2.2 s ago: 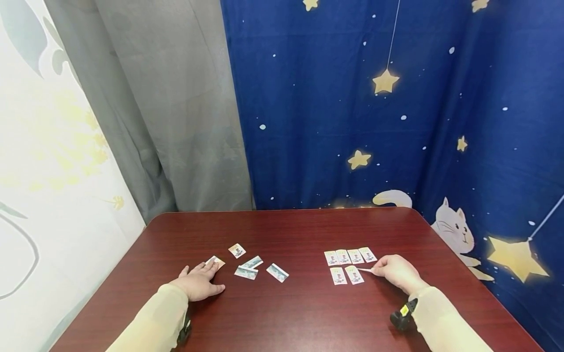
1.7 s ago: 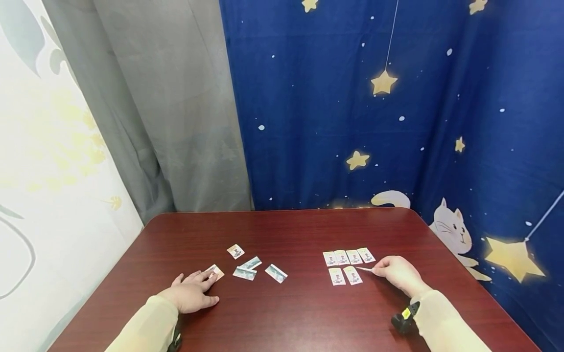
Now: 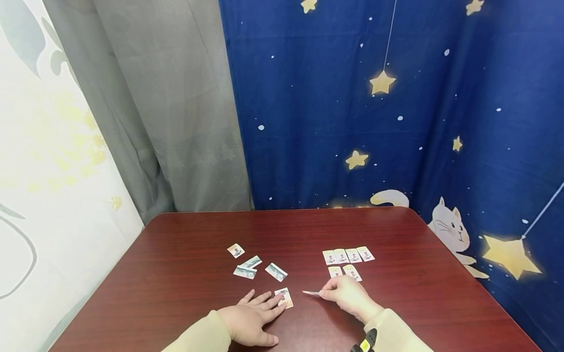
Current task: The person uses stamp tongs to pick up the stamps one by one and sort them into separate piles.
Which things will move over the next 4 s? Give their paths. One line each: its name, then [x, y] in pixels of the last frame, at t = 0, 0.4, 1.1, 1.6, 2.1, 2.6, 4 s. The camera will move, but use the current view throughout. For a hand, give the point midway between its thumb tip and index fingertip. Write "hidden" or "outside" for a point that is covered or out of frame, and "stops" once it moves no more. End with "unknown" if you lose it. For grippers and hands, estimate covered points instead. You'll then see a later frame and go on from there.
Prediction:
metal stamp tongs: [315, 293] [307, 296] [305, 302] [303, 301] [309, 301] [308, 296] [303, 298]
left hand: [278, 326] [280, 327] [278, 321] [279, 320] [279, 320] [280, 320] [283, 315]
right hand: [316, 299] [309, 301] [306, 306] [305, 306] [311, 302] [311, 298] [305, 304]

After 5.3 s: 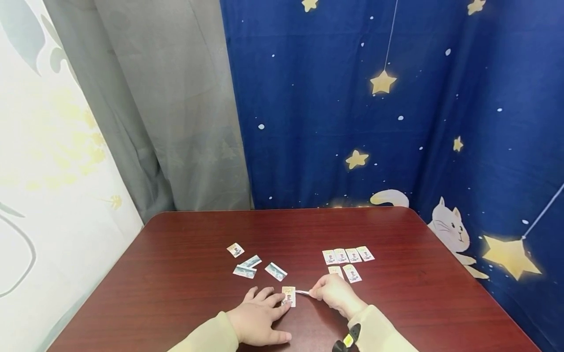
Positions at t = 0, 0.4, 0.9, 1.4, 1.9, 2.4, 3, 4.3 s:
metal stamp tongs: [306, 292] [305, 293] [304, 293] [306, 292] [308, 293] [317, 290] [335, 282] [359, 276]
yellow and white portrait stamp: [289, 296] [289, 296] [289, 295] [291, 294] [293, 295] [302, 293] [320, 285] [343, 279]
yellow and white portrait stamp: [235, 250] [235, 250] [235, 250] [235, 250] [235, 250] [235, 250] [236, 249] [218, 284]
left hand: [286, 323] [287, 323] [287, 323] [286, 322] [275, 309] [246, 271] [235, 256] [217, 294]
right hand: [306, 298] [305, 298] [306, 299] [307, 298] [310, 297] [319, 294] [337, 287] [360, 281]

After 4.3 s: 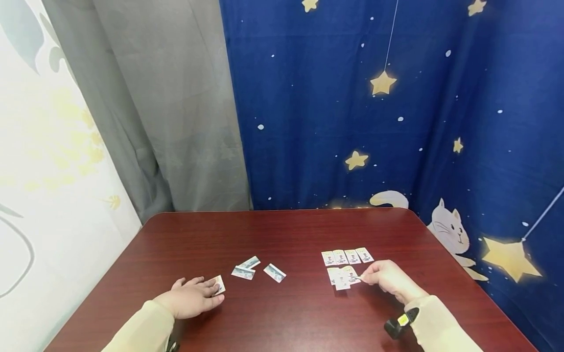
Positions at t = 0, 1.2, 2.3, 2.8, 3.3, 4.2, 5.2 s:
metal stamp tongs: [359, 278] [382, 271] [379, 268] [372, 264] [325, 293] [307, 298] [304, 299]
yellow and white portrait stamp: [342, 281] [367, 274] stops
yellow and white portrait stamp: [217, 286] [259, 314] hidden [275, 314] [281, 310] [284, 306] [288, 303]
left hand: [216, 295] [255, 331] unknown
right hand: [359, 283] [386, 275] [383, 271] [372, 268] [327, 294] [307, 303] [306, 305]

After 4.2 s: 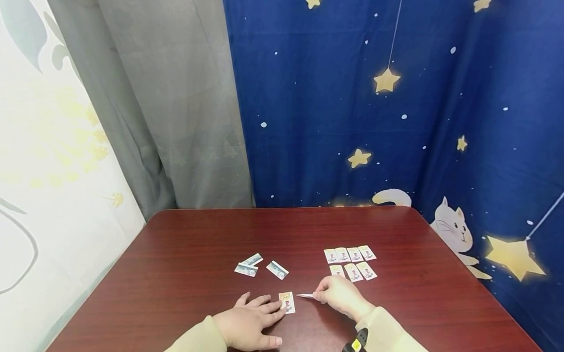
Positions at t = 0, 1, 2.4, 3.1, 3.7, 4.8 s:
metal stamp tongs: [309, 295] [306, 296] [308, 296] [319, 290] [364, 277] [397, 267]
yellow and white portrait stamp: [286, 303] [291, 300] [292, 297] [303, 293] [346, 280] [381, 268]
left hand: [280, 328] [283, 328] [282, 324] [284, 318] [276, 314] [245, 286]
right hand: [310, 300] [308, 303] [310, 301] [321, 295] [363, 281] [400, 271]

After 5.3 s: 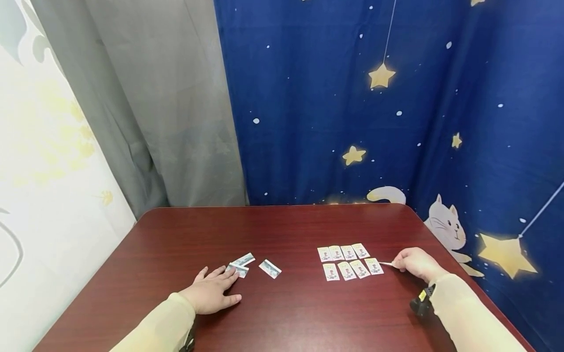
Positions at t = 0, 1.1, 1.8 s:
metal stamp tongs: [389, 264] [361, 268] [310, 286]
right hand: [393, 268] [360, 274] [313, 294]

